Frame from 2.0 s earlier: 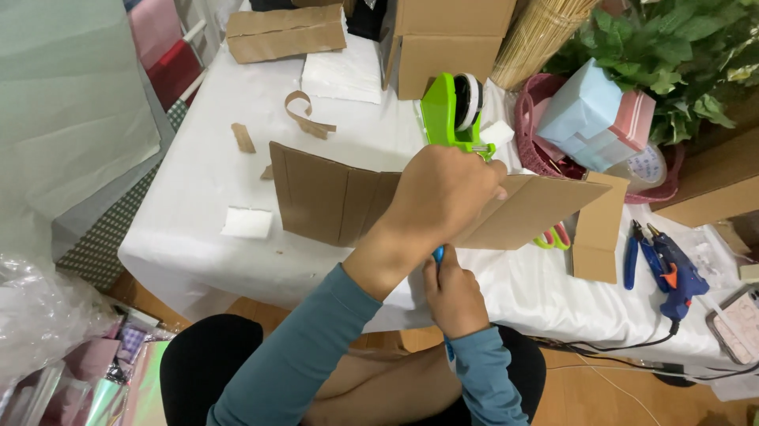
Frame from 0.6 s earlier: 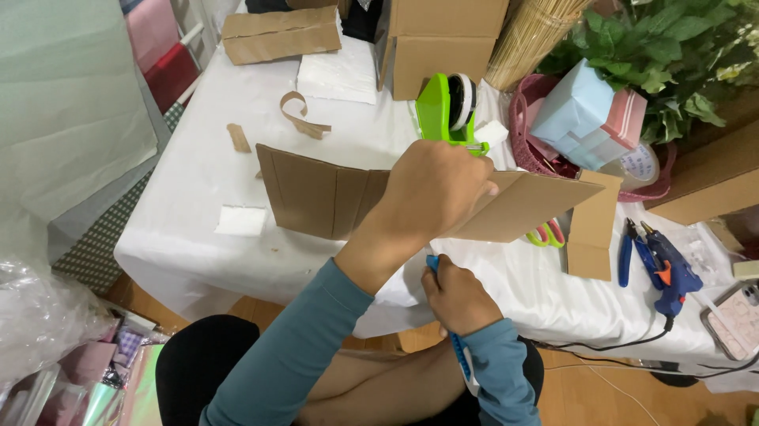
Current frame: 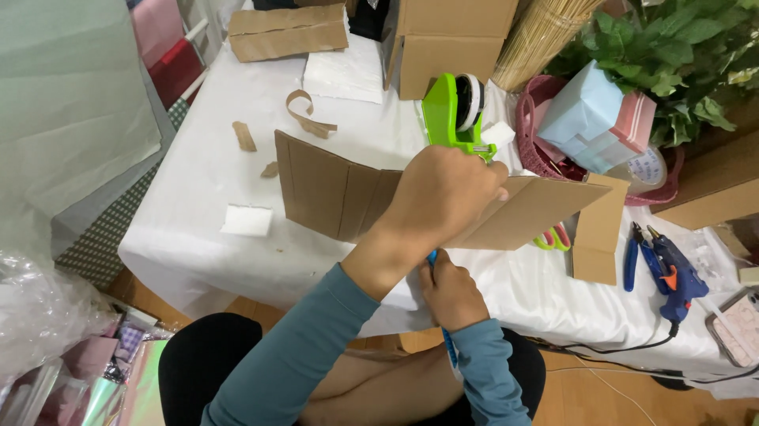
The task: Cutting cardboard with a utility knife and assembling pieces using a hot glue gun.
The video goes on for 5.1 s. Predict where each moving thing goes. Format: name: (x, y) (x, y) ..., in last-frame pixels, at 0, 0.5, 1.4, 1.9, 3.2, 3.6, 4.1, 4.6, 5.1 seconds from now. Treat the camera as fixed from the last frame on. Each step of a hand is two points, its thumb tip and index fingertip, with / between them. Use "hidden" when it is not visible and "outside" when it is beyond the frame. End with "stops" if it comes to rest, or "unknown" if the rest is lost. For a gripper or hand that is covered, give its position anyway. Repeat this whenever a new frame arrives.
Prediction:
creased cardboard panel with printed stamp: (346, 199) (344, 192) (403, 312) (362, 309) (494, 307) (511, 302) (499, 303) (502, 306) (528, 338)
plain cardboard offcut: (534, 211) (523, 211) (566, 196) (578, 214) stops
blue utility knife: (435, 270) (432, 297) (623, 288) (647, 266) (450, 240) stops
left hand: (493, 180)/(473, 192) (501, 183)/(471, 186) (491, 198)/(459, 215) (400, 189)/(392, 201) (456, 318)/(444, 268) (534, 379)/(503, 304) (534, 395)/(486, 303) (521, 396)/(463, 303) (518, 402)/(483, 313)
right hand: (427, 263)/(437, 264) (422, 295)/(430, 304) (594, 263)/(608, 264) (629, 256)/(656, 251) (584, 328)/(563, 309) (588, 342)/(556, 307) (576, 343)/(546, 304) (524, 365)/(527, 319) (514, 385)/(506, 348)

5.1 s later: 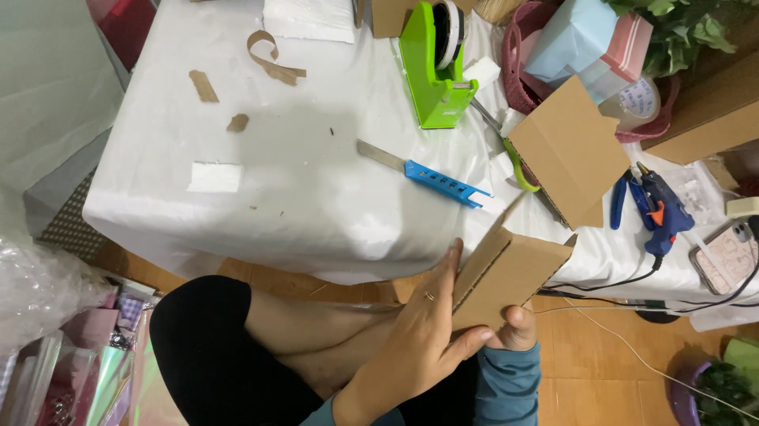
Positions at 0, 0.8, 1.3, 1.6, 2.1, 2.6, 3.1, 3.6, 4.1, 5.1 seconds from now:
creased cardboard panel with printed stamp: (504, 272) (433, 313) (461, 322) (461, 339) (427, 318) (409, 297) (398, 288) (391, 281) (397, 276) (397, 273)
dark blue hot glue gun: (668, 211) (668, 211) (668, 211) (668, 211) (668, 211) (668, 211) (666, 215) (725, 241) (508, 279) (509, 271)
left hand: (490, 331)/(456, 249) (432, 327)/(440, 265) (460, 384)/(470, 336) (467, 400)/(480, 357) (378, 291)/(401, 303) (380, 304)/(385, 277) (365, 298)/(375, 274) (365, 307)/(366, 270) (377, 324)/(356, 270) (378, 320)/(357, 262)
right hand: (492, 318)/(486, 285) (542, 309)/(467, 300) (483, 307)/(493, 288) (499, 305)/(496, 307) (453, 301)/(479, 310) (615, 238)/(609, 244) (666, 238)/(665, 248) (700, 259)/(704, 252) (479, 301)/(478, 298) (484, 296)/(484, 294)

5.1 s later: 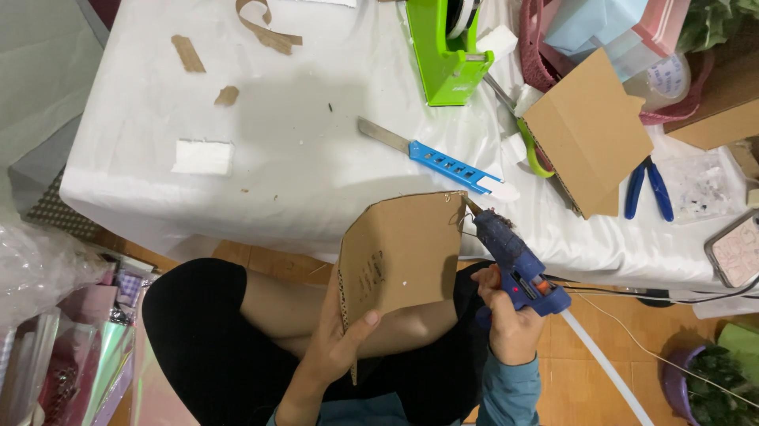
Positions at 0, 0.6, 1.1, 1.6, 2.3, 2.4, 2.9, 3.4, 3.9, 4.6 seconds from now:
creased cardboard panel with printed stamp: (397, 260) (381, 262) (314, 245) (76, 303) (107, 320) (120, 316) (158, 313) (233, 300) (242, 296) (248, 295)
dark blue hot glue gun: (516, 260) (654, 228) (718, 190) hidden hidden hidden hidden hidden hidden hidden
small white foam block: (203, 156) (203, 156) (203, 156) (203, 156) (202, 171) (203, 175) (259, 154) (304, 193) stops
left hand: (375, 310)/(354, 248) (352, 308)/(341, 265) (275, 291)/(269, 251) (35, 381)/(37, 335) (59, 372)/(93, 330) (74, 359)/(108, 321) (114, 342)/(136, 299) (205, 325)/(194, 272) (211, 320)/(209, 269) (210, 318)/(212, 271)
right hand: (488, 285)/(488, 283) (610, 254)/(621, 251) (711, 198)/(713, 214) (620, 102)/(615, 124) (226, 178)/(204, 149) (233, 186)/(206, 154) (272, 170)/(273, 145) (318, 191)/(313, 178) stops

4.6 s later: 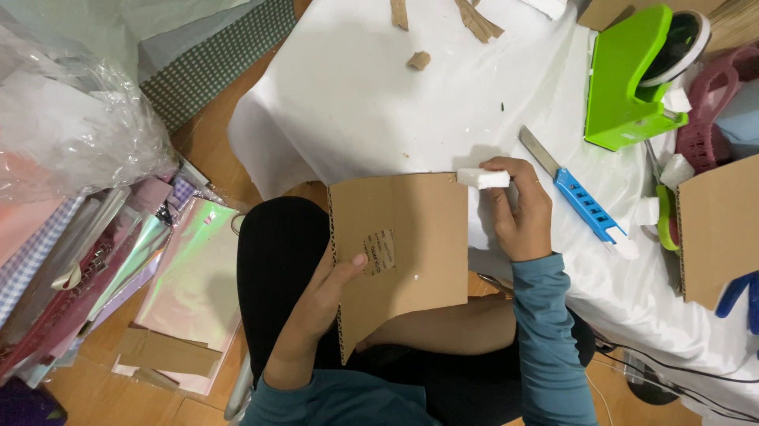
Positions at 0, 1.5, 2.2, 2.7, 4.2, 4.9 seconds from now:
creased cardboard panel with printed stamp: (397, 251) (529, 273) (529, 265) (542, 270) (505, 266) (512, 273)
dark blue hot glue gun: hidden outside (717, 370) (610, 297) (673, 343) outside
small white foam block: (483, 178) (646, 248) (639, 228) (659, 238) (614, 222) (623, 225)
left hand: (366, 259)/(364, 215) (491, 288)/(494, 260) (501, 302)/(499, 269) (520, 318)/(515, 263) (471, 297)/(464, 254) (475, 290)/(480, 260)
right hand: (494, 177)/(491, 168) outside (651, 373)/(666, 359) (572, 312)/(569, 308) (651, 349)/(670, 335) outside

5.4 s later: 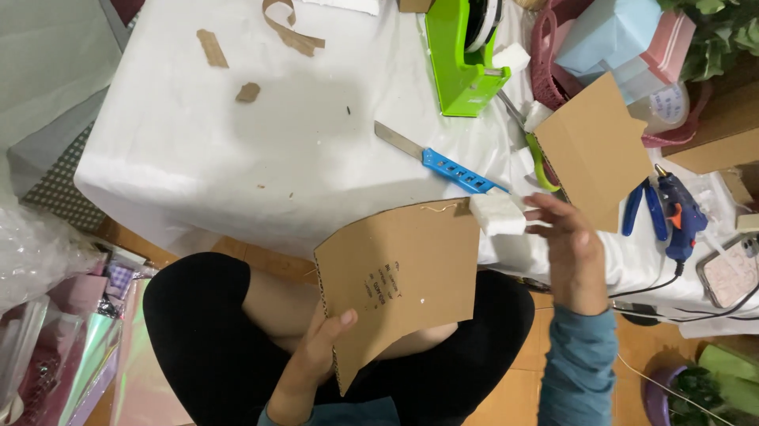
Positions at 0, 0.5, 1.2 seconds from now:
creased cardboard panel with printed stamp: (397, 275) (385, 289) (384, 292)
small white foam block: (498, 214) (481, 240) (473, 252)
left hand: (353, 310)/(363, 278) (338, 369)/(348, 278) (345, 405)/(353, 273)
right hand: (584, 230)/(539, 199) (509, 255)/(473, 214) (503, 268)/(468, 226)

